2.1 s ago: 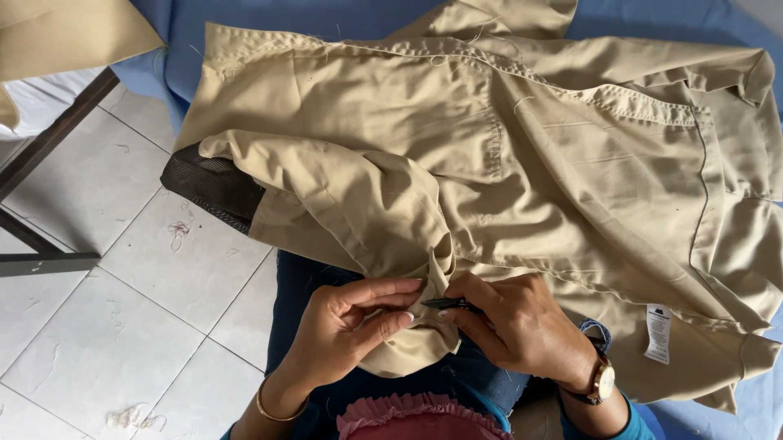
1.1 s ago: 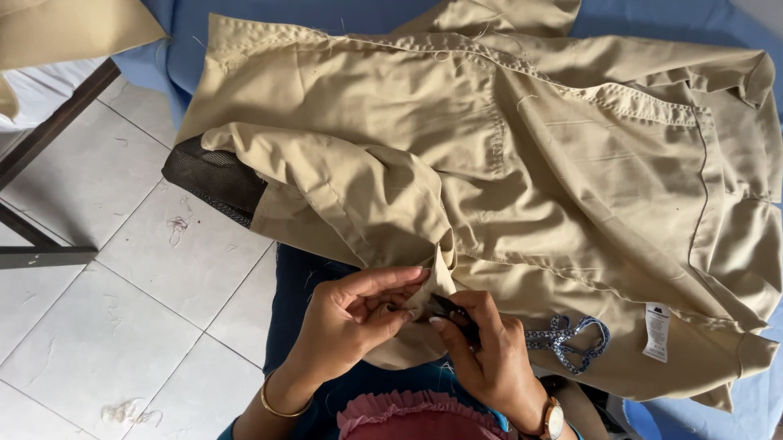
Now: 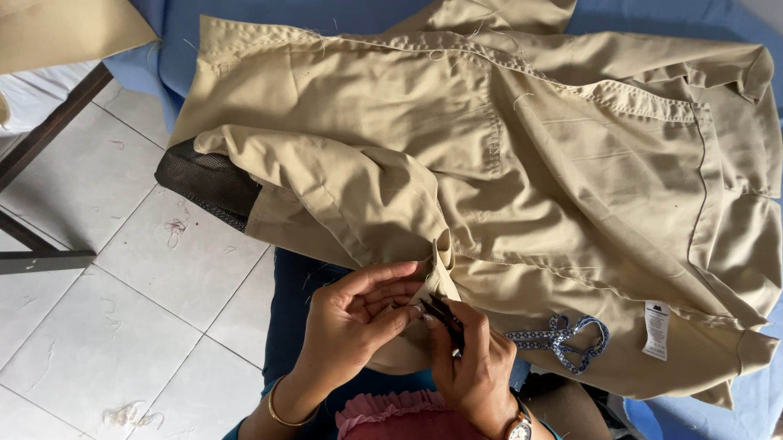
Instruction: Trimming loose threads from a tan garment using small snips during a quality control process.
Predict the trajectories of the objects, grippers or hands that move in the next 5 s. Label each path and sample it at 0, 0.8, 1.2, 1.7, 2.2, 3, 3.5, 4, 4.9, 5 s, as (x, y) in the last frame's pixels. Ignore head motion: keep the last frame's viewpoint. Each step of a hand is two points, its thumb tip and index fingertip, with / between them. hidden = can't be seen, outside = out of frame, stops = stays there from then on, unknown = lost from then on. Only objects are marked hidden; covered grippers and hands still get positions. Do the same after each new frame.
small black thread snips: (445, 317) (487, 310) (463, 298) (469, 303) (467, 300) (483, 315) (473, 333) (473, 333) (465, 324) (463, 323)
left hand: (415, 315)/(412, 270) (409, 315)/(408, 270) (417, 319)/(416, 277) (405, 292)/(409, 285) (424, 335)/(420, 324) (429, 327)/(435, 304) (441, 325)/(442, 287) (443, 325)/(447, 287) (442, 318)/(444, 289) (441, 318)/(443, 289)
right hand: (436, 320)/(450, 303) (463, 317)/(473, 291) (432, 311)/(418, 274) (434, 294)/(442, 301) (433, 287)/(440, 302) (449, 321)/(468, 304) (458, 340)/(466, 323) (461, 341)/(469, 324) (462, 334)/(464, 317) (461, 334)/(463, 315)

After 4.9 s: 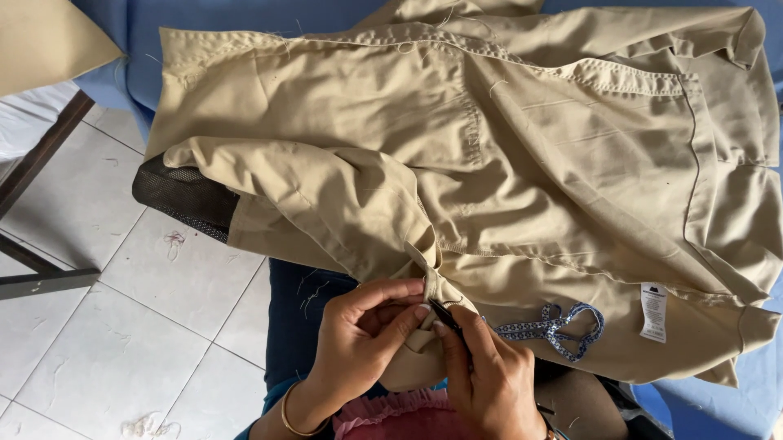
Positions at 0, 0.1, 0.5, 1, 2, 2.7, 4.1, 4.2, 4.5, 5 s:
small black thread snips: (449, 320) (447, 319) (460, 313) (513, 294) (442, 307) (486, 281) (482, 301) (488, 301) (517, 308) (479, 304)
left hand: (424, 317)/(424, 287) (423, 316)/(424, 287) (417, 313)/(429, 292) (417, 323)/(427, 309) (404, 322)/(408, 314) (417, 333)/(405, 313) (404, 318)/(411, 292) (394, 316)/(398, 307) (243, 255)/(262, 248) (367, 340)/(376, 288)
right hand: (447, 330)/(448, 313) (446, 330)/(447, 311) (452, 328)/(450, 305) (485, 306)/(490, 292) (431, 320)/(436, 303) (461, 292)/(465, 267) (448, 321)/(454, 288) (446, 310)/(477, 317) (468, 309)/(489, 317) (362, 429)/(362, 409)

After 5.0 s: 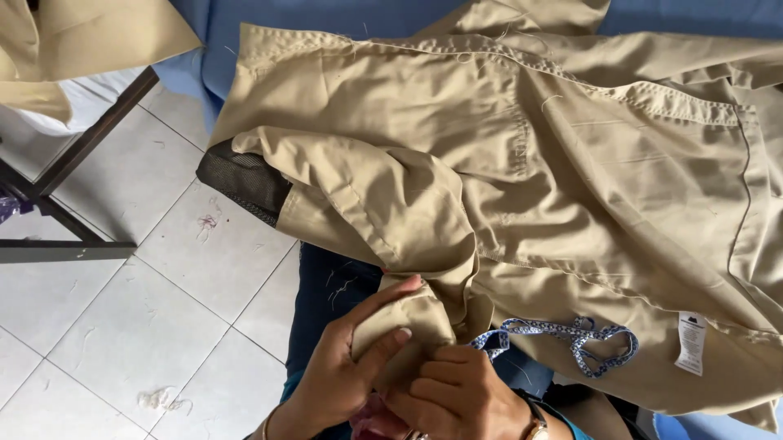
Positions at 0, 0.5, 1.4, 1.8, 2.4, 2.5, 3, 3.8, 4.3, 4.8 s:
small black thread snips: (513, 309) (477, 300) (474, 296) (485, 298) (526, 272) (522, 293) (468, 299) (467, 300) (478, 297) (469, 300)
left hand: (406, 329)/(415, 281) (404, 329)/(411, 325) (404, 309)/(406, 323) (397, 292)/(420, 283) (399, 297)/(366, 327) (391, 291)/(363, 324) (409, 298)/(388, 331) (418, 297)/(435, 305) (412, 292)/(378, 327) (418, 291)/(435, 306)
right hand: (394, 413)/(394, 395) (448, 305)/(448, 314) (453, 310)/(456, 315) (454, 317)/(448, 294) (496, 274)/(490, 290) (492, 289)/(508, 314) (456, 313)/(459, 297) (460, 311)/(461, 297) (474, 307)/(470, 297) (459, 312)/(467, 297)

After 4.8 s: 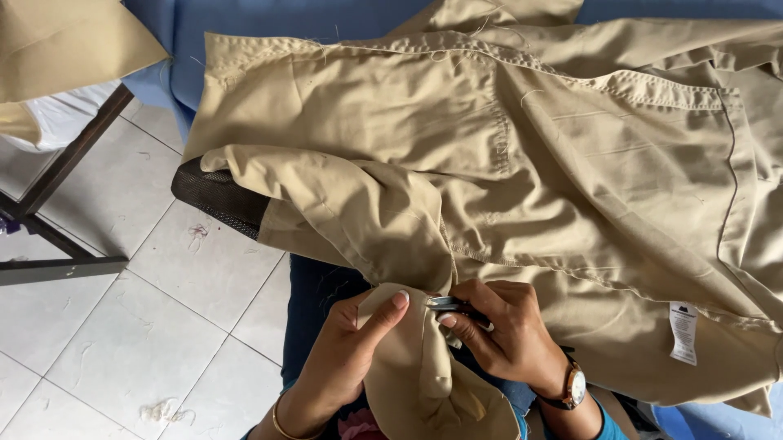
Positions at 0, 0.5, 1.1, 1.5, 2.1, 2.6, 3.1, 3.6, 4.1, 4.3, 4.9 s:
small black thread snips: (454, 307) (456, 312) (453, 308) (454, 310) (458, 308) (462, 310) (461, 312) (462, 311) (468, 315) (461, 297) (471, 294)
left hand: (402, 299)/(421, 313) (406, 304)/(430, 301) (415, 325)/(408, 336) (411, 323)/(423, 316) (411, 325)/(423, 317) (418, 327)/(401, 348) (422, 329)/(400, 353) (423, 327)/(382, 350) (426, 328)/(394, 356) (421, 324)/(433, 307) (394, 297)/(400, 278)
right hand: (445, 320)/(453, 303) (444, 320)/(443, 306) (444, 320)/(459, 309) (448, 319)/(458, 305) (451, 316)/(461, 301) (453, 323)/(449, 306) (453, 329)/(448, 304) (457, 321)/(452, 306) (458, 327)/(452, 310) (457, 317)/(460, 307) (460, 310)/(452, 299)

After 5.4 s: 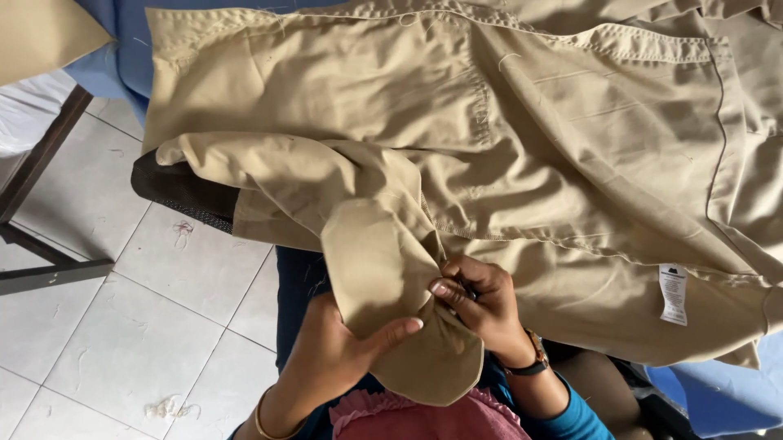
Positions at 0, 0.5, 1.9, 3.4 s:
small black thread snips: (464, 288) (510, 288) (498, 279) (467, 251)
left hand: (408, 316)/(396, 312) (380, 306)/(366, 289) (378, 312)/(390, 299) (376, 366)/(380, 291)
right hand: (434, 285)/(438, 288) (463, 286)/(466, 275) (455, 270)/(454, 270) (434, 261)/(441, 284)

